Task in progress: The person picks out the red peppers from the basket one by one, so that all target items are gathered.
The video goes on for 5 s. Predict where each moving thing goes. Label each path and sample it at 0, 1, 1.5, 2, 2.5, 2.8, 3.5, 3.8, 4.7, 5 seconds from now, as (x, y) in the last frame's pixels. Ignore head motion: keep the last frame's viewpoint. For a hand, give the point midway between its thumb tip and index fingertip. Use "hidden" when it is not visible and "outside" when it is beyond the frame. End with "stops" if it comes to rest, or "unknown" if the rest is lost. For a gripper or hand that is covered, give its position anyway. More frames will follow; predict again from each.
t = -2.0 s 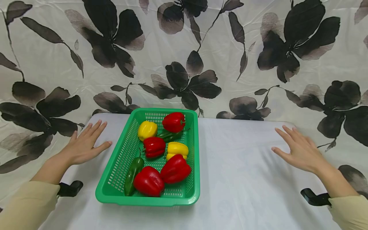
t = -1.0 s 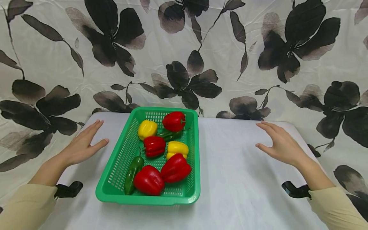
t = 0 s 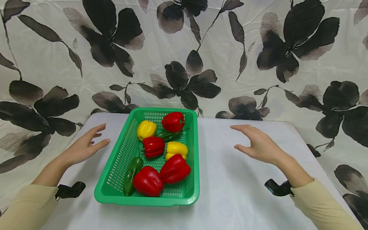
right hand: (228, 137) (201, 141) (190, 145) (183, 149) (175, 154) (171, 157) (165, 165) (166, 166) (166, 165) (166, 163)

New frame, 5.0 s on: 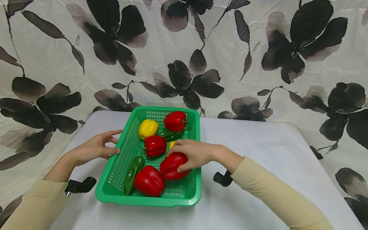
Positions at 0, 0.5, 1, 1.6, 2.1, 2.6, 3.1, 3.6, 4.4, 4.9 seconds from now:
red bell pepper: (175, 166) (176, 159) (180, 152) (186, 144) (195, 140) (206, 131) (215, 126) (217, 127) (217, 132) (217, 135)
right hand: (168, 163) (170, 156) (174, 148) (182, 141) (191, 135) (204, 125) (211, 120) (214, 120) (212, 125) (211, 127)

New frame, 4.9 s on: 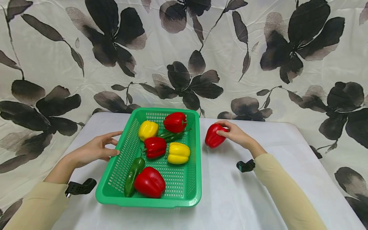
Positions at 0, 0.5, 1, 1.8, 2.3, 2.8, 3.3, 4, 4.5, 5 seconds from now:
right hand: (210, 128) (209, 130) (209, 130) (212, 129) (212, 128) (212, 128) (214, 126) (215, 122) (210, 121) (199, 123)

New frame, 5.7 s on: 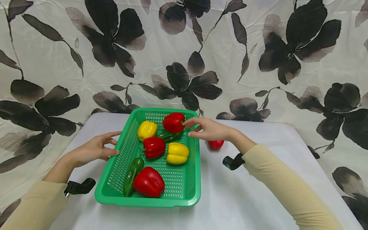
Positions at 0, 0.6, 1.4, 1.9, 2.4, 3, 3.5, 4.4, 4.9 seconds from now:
right hand: (181, 130) (167, 139) (152, 151) (146, 158) (141, 165) (140, 169) (139, 173) (140, 179) (141, 176)

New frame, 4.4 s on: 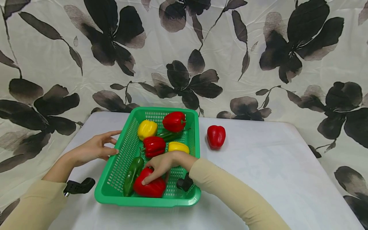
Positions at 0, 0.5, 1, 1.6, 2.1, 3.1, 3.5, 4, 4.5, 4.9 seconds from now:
red bell pepper: (149, 183) (150, 181) (151, 174) (154, 165) (159, 158) (180, 144) (188, 136) (202, 131) (213, 128) (221, 125)
right hand: (140, 178) (140, 175) (142, 168) (146, 158) (151, 151) (173, 136) (183, 129) (195, 124) (207, 122) (215, 119)

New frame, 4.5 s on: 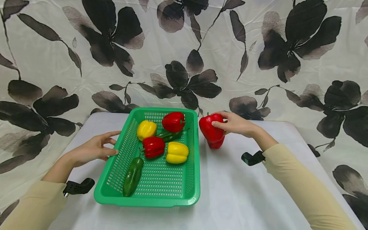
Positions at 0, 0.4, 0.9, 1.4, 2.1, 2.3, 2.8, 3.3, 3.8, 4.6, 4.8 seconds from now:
red bell pepper: (212, 128) (220, 125) (227, 126) (233, 127) (237, 132) (236, 133) (237, 136) stops
right hand: (206, 122) (214, 119) (222, 120) (228, 120) (232, 126) (231, 127) (231, 130) (232, 131) (233, 130) stops

